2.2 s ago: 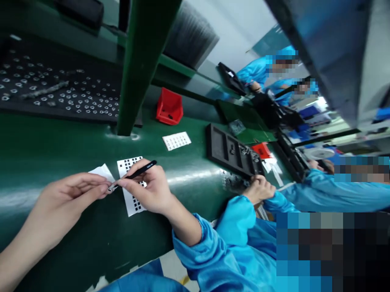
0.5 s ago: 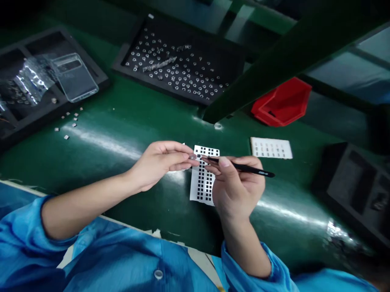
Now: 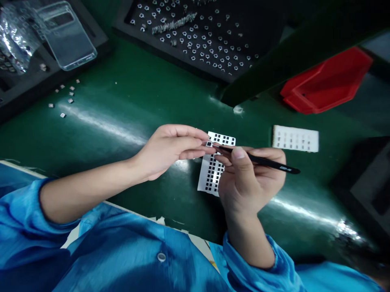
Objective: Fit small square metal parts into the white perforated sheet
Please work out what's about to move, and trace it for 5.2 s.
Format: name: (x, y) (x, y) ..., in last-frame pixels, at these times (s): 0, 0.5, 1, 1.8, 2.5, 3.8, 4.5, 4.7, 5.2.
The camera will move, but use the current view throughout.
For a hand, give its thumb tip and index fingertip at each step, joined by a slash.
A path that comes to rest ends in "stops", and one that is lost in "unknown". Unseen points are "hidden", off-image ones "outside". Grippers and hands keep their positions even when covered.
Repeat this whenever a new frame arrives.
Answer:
black tweezers: (257, 159) (257, 162) (256, 161) (258, 164) (274, 170) (270, 171) (316, 183) (311, 187) (312, 180)
left hand: (203, 139)/(209, 140) (202, 139)/(210, 139) (203, 139)/(211, 139) (210, 145)/(211, 139) (202, 140)/(190, 135) (219, 17)/(212, 12) outside (69, 81)/(67, 83) (70, 122)/(68, 121)
right hand: (235, 147)/(250, 153) (236, 149)/(250, 156) (232, 148)/(248, 154) (232, 151)/(250, 158) (241, 153)/(257, 160) (242, 158)/(249, 162) (268, 164)/(285, 172) (263, 165)/(281, 171) (274, 159)/(287, 164)

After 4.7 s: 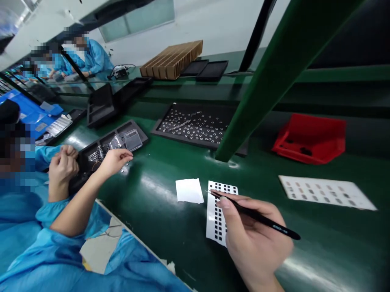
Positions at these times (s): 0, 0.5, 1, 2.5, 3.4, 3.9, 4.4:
black tweezers: (255, 214) (256, 210) (276, 245) (250, 187) (243, 187) (238, 186) hidden
left hand: (134, 155)/(133, 156) (129, 173)/(127, 172) (135, 180)/(134, 178) (205, 191)/(209, 195) (205, 196)/(210, 203) (206, 197)/(211, 196) (201, 195)/(203, 189)
right hand: (221, 198)/(234, 202) (226, 194)/(238, 198) (244, 227)/(259, 233) (231, 181)/(246, 184) (220, 180)/(236, 184) (236, 186)/(246, 187) unknown

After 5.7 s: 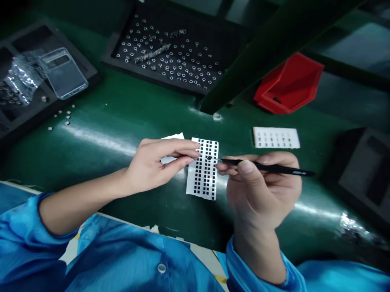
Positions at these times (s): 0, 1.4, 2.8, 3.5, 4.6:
black tweezers: (266, 167) (229, 160) (261, 159) (262, 160) (260, 166)
small black square sticker: (210, 158) (188, 154) hidden hidden hidden
left hand: (195, 160)/(200, 152) (188, 154)/(192, 150) (169, 54)/(170, 43) (180, 48)/(174, 47) (64, 129)/(73, 131)
right hand: (239, 158)/(259, 162) (204, 154)/(222, 155) (236, 148)/(246, 152) (239, 149)/(242, 154) (231, 154)/(239, 156)

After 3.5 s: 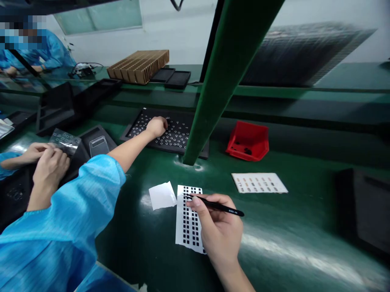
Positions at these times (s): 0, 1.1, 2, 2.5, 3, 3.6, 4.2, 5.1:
black tweezers: (216, 205) (214, 211) (218, 215) (224, 232) (214, 224) (220, 234) (219, 233) (207, 203)
left hand: (170, 127)/(167, 126) (93, 180)/(98, 182) (127, 196)/(131, 200) (167, 236)/(173, 240) (171, 242)/(180, 246) (172, 245)/(185, 249) (172, 245)/(185, 253) (177, 201)/(176, 198)
right hand: (195, 196)/(205, 201) (189, 200)/(204, 202) (190, 201)/(207, 203) (201, 223)/(217, 224) (194, 220)/(209, 220) (199, 226)/(214, 228) (199, 226)/(215, 228) (191, 197)/(207, 198)

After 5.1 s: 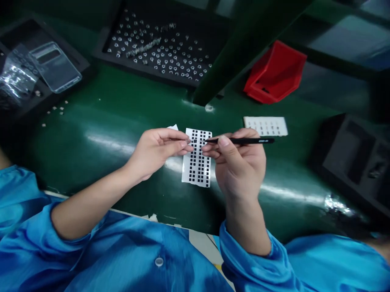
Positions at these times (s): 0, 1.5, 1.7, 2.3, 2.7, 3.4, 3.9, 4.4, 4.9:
black tweezers: (239, 140) (226, 144) (225, 144) (224, 144) (225, 145) (234, 146) (243, 144) stops
small square metal part: (189, 142) (188, 143) (188, 143) (187, 143) (186, 144) hidden hidden (186, 150) hidden
left hand: (194, 143)/(189, 140) (188, 142)/(187, 137) (187, 142)/(188, 138) (188, 143)/(188, 140) (190, 145)/(190, 139) (185, 143)/(183, 145) (187, 151)/(191, 155) (193, 145)/(188, 145) (188, 137)/(183, 138)
right hand: (218, 136)/(234, 137) (208, 140)/(224, 140) (208, 140)/(223, 140) (207, 139)/(222, 140) (206, 140)/(222, 141) (212, 140)/(229, 142) (222, 136)/(238, 139) (218, 135)/(233, 138) (217, 135)/(231, 138)

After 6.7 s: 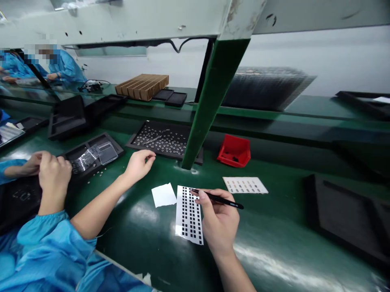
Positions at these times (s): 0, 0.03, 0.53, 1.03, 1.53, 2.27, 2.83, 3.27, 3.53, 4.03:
black tweezers: (217, 199) (217, 198) (218, 196) (221, 196) (236, 196) (213, 227) (211, 225) (218, 228) (209, 205) (194, 198)
small black square sticker: hidden hidden hidden hidden hidden hidden hidden hidden (182, 207) (170, 201)
left hand: (153, 156)/(156, 156) (154, 156)/(157, 157) (176, 139)/(174, 133) (178, 138)/(176, 133) (182, 161)/(185, 159) (184, 254)/(189, 237) (184, 252)/(188, 235) (178, 249)/(180, 237) (112, 195)/(114, 195) (109, 189)/(107, 191)
right hand: (201, 190)/(209, 193) (201, 190)/(209, 193) (203, 188)/(207, 191) (205, 189)/(208, 191) (219, 187)/(229, 191) (196, 219)/(208, 224) (195, 220)/(207, 224) (199, 223)/(215, 224) (188, 203)/(204, 203) (178, 196)/(192, 197)

